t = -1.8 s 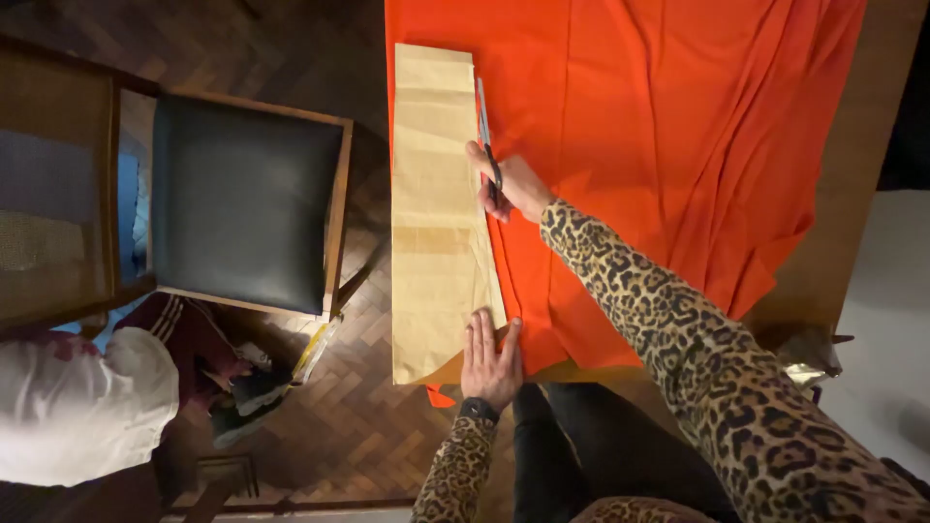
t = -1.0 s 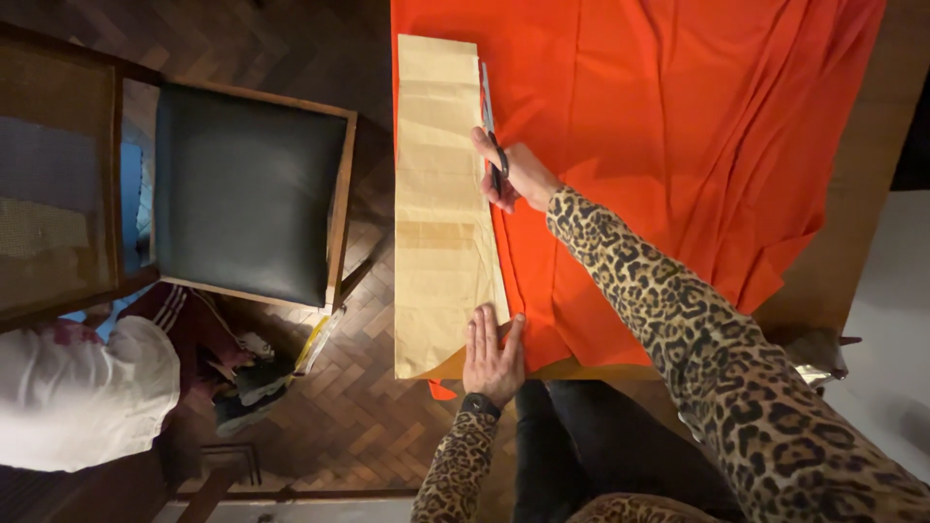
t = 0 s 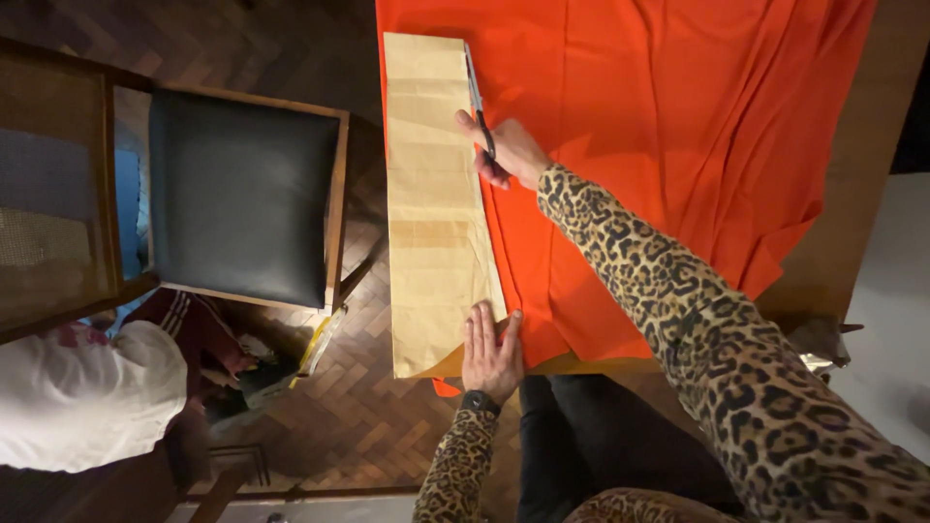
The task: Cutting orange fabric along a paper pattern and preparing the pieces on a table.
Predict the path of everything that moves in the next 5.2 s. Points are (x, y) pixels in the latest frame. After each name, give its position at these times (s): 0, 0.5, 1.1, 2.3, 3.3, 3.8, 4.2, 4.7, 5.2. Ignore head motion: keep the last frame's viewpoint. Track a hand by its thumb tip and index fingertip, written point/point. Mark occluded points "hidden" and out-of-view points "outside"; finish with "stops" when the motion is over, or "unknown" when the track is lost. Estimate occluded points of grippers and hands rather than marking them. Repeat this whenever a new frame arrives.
black-handled scissors: (480, 115) (490, 112) (506, 159) (428, 125) (438, 88) (507, 89) stops
left hand: (517, 340)/(515, 310) (521, 344)/(520, 313) (513, 351)/(513, 321) (523, 350)/(518, 320) (437, 128)/(421, 78) (437, 130)/(428, 79) (457, 141)/(434, 80) stops
right hand: (462, 116)/(488, 168) (472, 110)/(496, 163) (472, 194)/(500, 176) (429, 150)/(446, 64) (422, 133)/(434, 77) (500, 108)/(561, 123) (511, 115)/(581, 119) (515, 113)/(574, 109) (515, 111)/(574, 113)

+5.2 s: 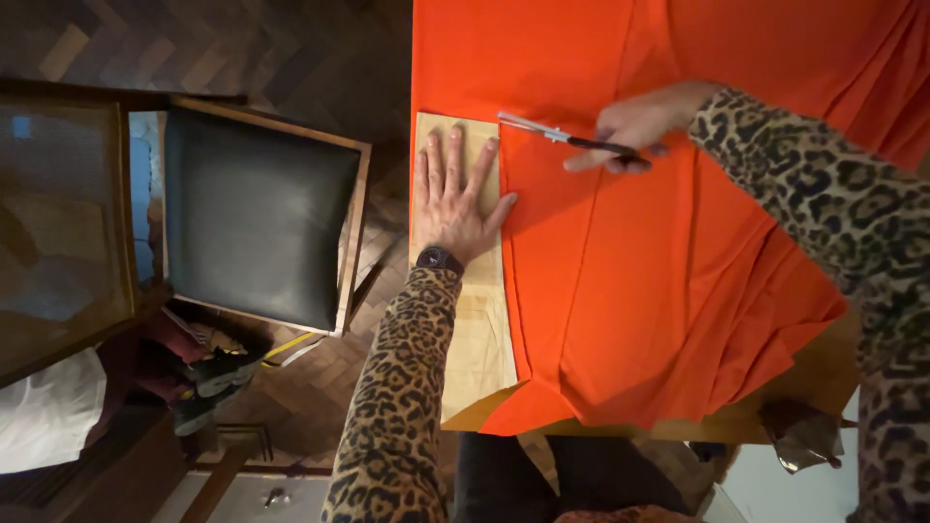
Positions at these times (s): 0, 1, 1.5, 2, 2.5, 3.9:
black-handled scissors: (570, 139) (558, 132) (569, 133) (578, 128) (552, 125) (531, 119)
right hand: (573, 165)/(635, 167) (569, 168)/(626, 151) (577, 160)/(639, 153) (590, 160)/(648, 153) (561, 165)/(623, 141) (543, 160)/(613, 139)

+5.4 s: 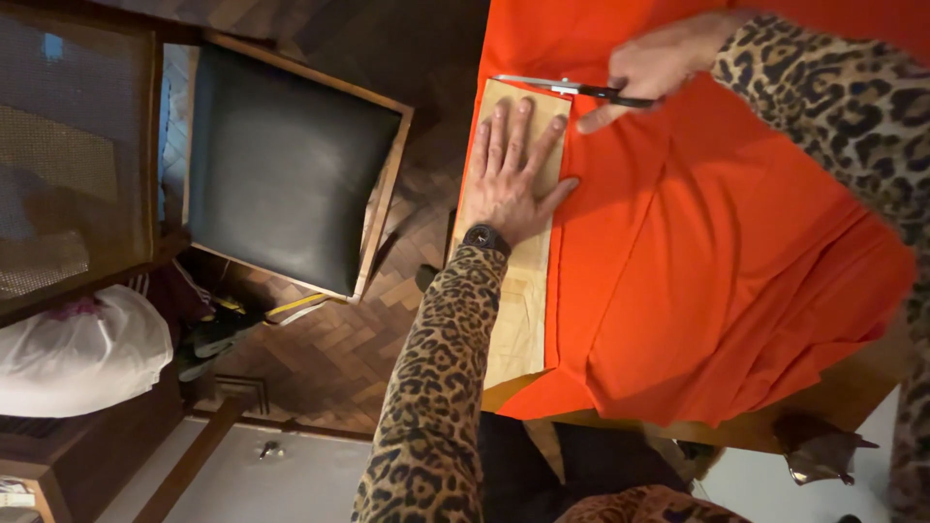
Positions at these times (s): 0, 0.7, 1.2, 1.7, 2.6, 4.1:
black-handled scissors: (577, 89) (583, 90) (570, 90) (556, 82) (521, 45) outside
brown paper pattern: (523, 253) (523, 253) (523, 253) (523, 253) (523, 253) (548, 223)
left hand: (575, 182)/(558, 113) (574, 181)/(560, 116) (577, 181)/(560, 114) (579, 180)/(558, 112) (575, 183)/(561, 114) (551, 306)/(513, 256)
right hand: (592, 128)/(662, 101) (594, 135)/(665, 110) (580, 137)/(651, 104) (569, 129)/(642, 99) (556, 103)/(606, 97) outside/(695, 514)

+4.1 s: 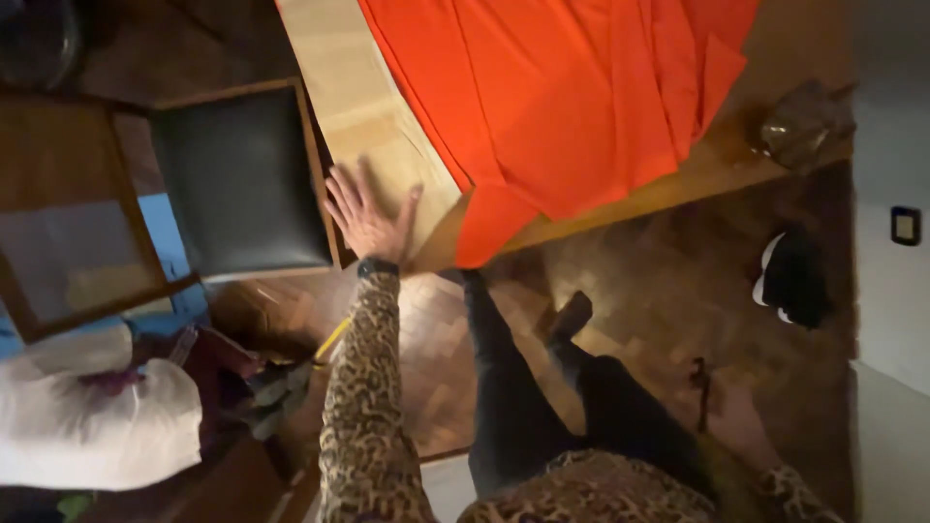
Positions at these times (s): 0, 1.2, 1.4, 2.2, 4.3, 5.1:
black-handled scissors: (702, 389) (620, 164) (609, 105) outside stops
brown paper pattern: (356, 109) (343, 99) (335, 92) outside (11, 50) (11, 50)
cut orange fabric strip: hidden (385, 80) (375, 72) (79, 7) (28, 190) (487, 131)
left hand: (416, 193)/(357, 160) (362, 214)/(347, 221) (351, 206)/(337, 217) (127, 9)/(138, 67) (59, 225)/(49, 232) (485, 114)/(497, 120)
right hand: (682, 397)/(693, 366) (604, 188)/(630, 216) (579, 124)/(601, 144) (409, 39)/outside outside (490, 183)/(483, 103)

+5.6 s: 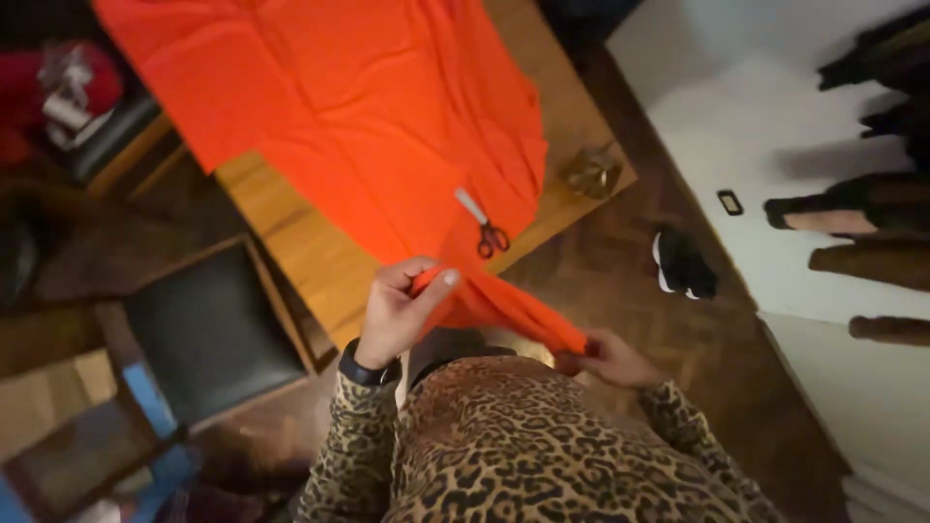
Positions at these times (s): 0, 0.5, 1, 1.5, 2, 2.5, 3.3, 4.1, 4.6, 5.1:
cut orange fabric strip: (501, 308) (560, 115) outside outside (429, 152) (78, 408) outside outside outside outside
left hand: (458, 280)/(459, 288) (530, 102)/(517, 101) outside outside (359, 199)/(344, 201) outside outside outside outside outside
right hand: (570, 362)/(557, 348) (613, 146)/(600, 151) outside outside (515, 72)/(508, 72) (219, 199)/(221, 202) (63, 191)/(73, 202) outside outside outside

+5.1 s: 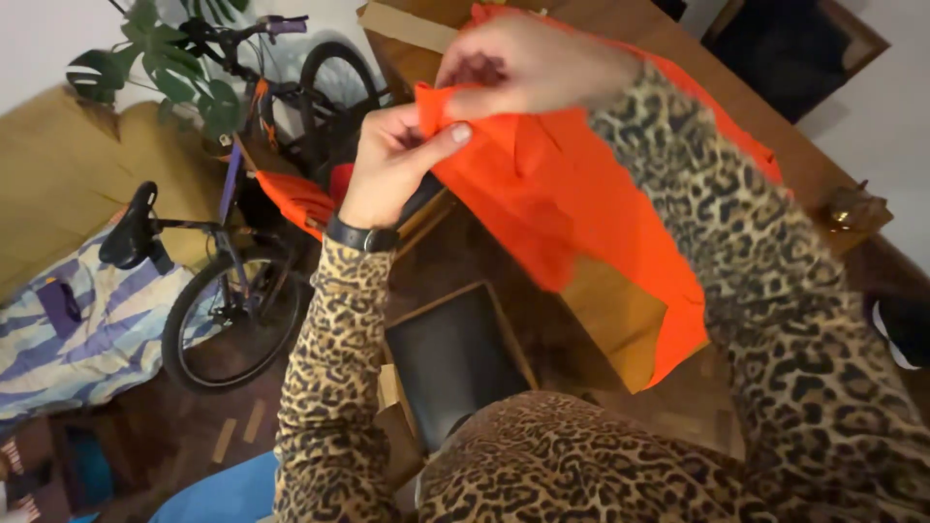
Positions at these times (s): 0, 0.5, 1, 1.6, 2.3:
cut orange fabric strip: (501, 182) (457, 203) (468, 214) (486, 235) (508, 235)
left hand: (463, 132)/(466, 112) (448, 162)/(454, 149) (476, 217)/(451, 203) (456, 236)/(452, 226) (537, 273)/(532, 265)
right hand: (458, 117)/(455, 99) (514, 159)/(501, 146) (498, 189)/(484, 191) (526, 204)/(519, 210) (532, 245)/(517, 230)

